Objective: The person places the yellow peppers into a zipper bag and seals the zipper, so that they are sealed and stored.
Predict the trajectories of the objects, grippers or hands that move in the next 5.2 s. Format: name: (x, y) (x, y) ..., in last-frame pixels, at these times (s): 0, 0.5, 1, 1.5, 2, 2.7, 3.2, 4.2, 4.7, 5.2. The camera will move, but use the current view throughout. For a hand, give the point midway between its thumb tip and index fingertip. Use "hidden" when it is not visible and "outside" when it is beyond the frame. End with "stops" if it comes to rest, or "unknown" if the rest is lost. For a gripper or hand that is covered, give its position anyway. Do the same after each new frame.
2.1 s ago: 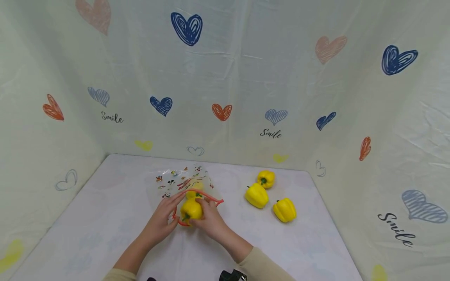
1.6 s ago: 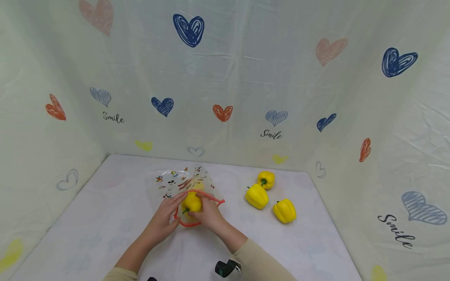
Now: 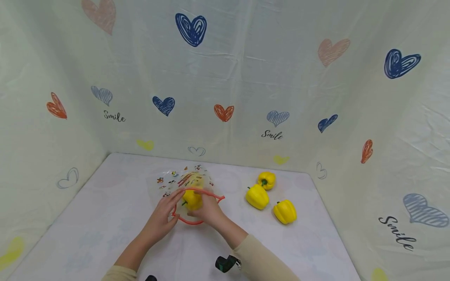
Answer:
yellow bell pepper: (285, 212) (285, 212) (285, 212) (285, 212) (285, 212) (285, 212) (284, 212) (284, 212) (274, 216) (263, 218)
right hand: (187, 205) (192, 214) (211, 213) (239, 211) (262, 212) (285, 208) (288, 212) (287, 214) (275, 217) (263, 218)

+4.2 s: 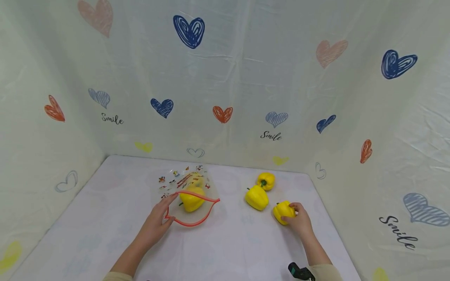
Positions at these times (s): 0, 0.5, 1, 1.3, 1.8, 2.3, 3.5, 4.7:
clear printed zipper bag with red seal: (186, 194) (186, 194) (187, 195) (189, 197) (194, 198) (200, 200) hidden (206, 202)
yellow bell pepper: (191, 200) (191, 200) (191, 200) (194, 203) (200, 204) (206, 205) hidden (215, 201)
yellow bell pepper: (284, 212) (274, 217) (263, 219) (256, 220) (245, 220) (230, 224) (212, 230) (205, 218)
left hand: (173, 209) (173, 209) (175, 209) (177, 210) (183, 211) (188, 212) unknown
right hand: (287, 214) (275, 217) (263, 218) (255, 219) (244, 220) (228, 225) (208, 227) (200, 217)

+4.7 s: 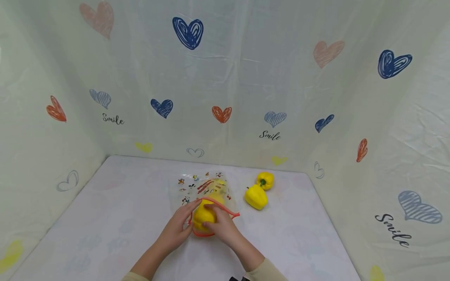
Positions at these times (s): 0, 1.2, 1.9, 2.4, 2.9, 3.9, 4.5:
yellow bell pepper: (214, 200) (213, 191) stops
yellow bell pepper: (204, 216) (201, 208) (199, 208) (199, 210) (202, 211) (206, 209) (206, 209)
right hand: (199, 216) (194, 206) (193, 206) (195, 211) (200, 220) (239, 211) (257, 203)

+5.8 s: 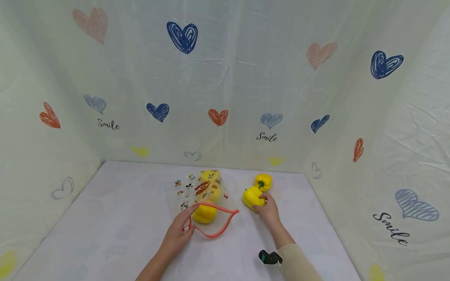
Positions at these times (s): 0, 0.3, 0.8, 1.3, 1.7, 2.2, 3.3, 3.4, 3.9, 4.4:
yellow bell pepper: (254, 198) (254, 199) (250, 208) (249, 222) (246, 227) (237, 233) (223, 230) (222, 230) (216, 227) (212, 223)
right hand: (255, 204) (256, 205) (253, 214) (252, 227) (249, 233) (240, 238) (224, 233) (223, 233) (217, 231) (213, 228)

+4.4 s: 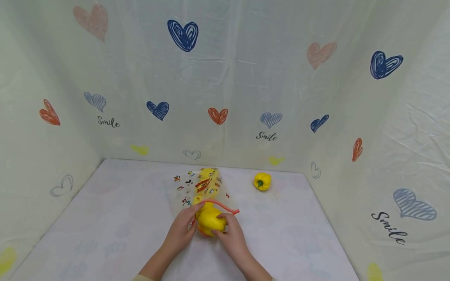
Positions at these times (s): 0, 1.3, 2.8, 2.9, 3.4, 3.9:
clear printed zipper bag with red seal: (202, 198) (200, 198) (193, 196) (192, 196) (192, 196) (189, 193)
yellow bell pepper: (209, 188) (205, 187) (197, 185) (197, 185) (195, 186) (191, 184)
yellow bell pepper: (203, 205) (200, 205) (190, 203) (190, 203) (183, 203) (175, 201)
yellow bell pepper: (211, 221) (214, 219) (210, 215) (207, 216) (203, 213) (197, 210)
left hand: (199, 215) (196, 216) (192, 215) (193, 216) (193, 215) (188, 212)
right hand: (212, 226) (215, 226) (209, 221) (208, 220) (203, 216) (197, 214)

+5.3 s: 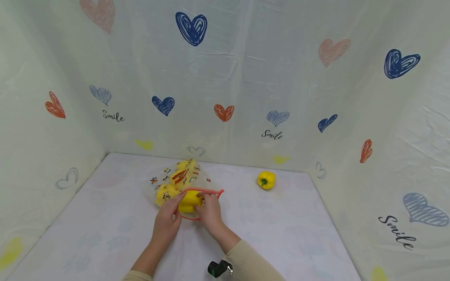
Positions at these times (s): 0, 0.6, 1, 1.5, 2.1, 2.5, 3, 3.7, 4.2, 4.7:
clear printed zipper bag with red seal: (183, 187) (181, 187) (179, 187) (179, 187) (177, 187) (175, 187) (174, 193) stops
yellow bell pepper: (181, 178) (179, 178) (177, 179) (177, 178) (175, 176) (173, 175) (173, 181) stops
yellow bell pepper: (167, 195) (165, 196) (164, 197) (163, 196) (161, 194) (158, 193) stops
yellow bell pepper: (191, 201) (191, 200) (193, 199) (189, 199) (184, 196) (180, 196) (180, 204) stops
left hand: (179, 204) (179, 204) (179, 204) (175, 203) (165, 199) (157, 198) (158, 208) (156, 218) stops
right hand: (192, 204) (195, 202) (194, 202) (196, 206) (225, 198) (243, 193) (259, 188) (265, 183) stops

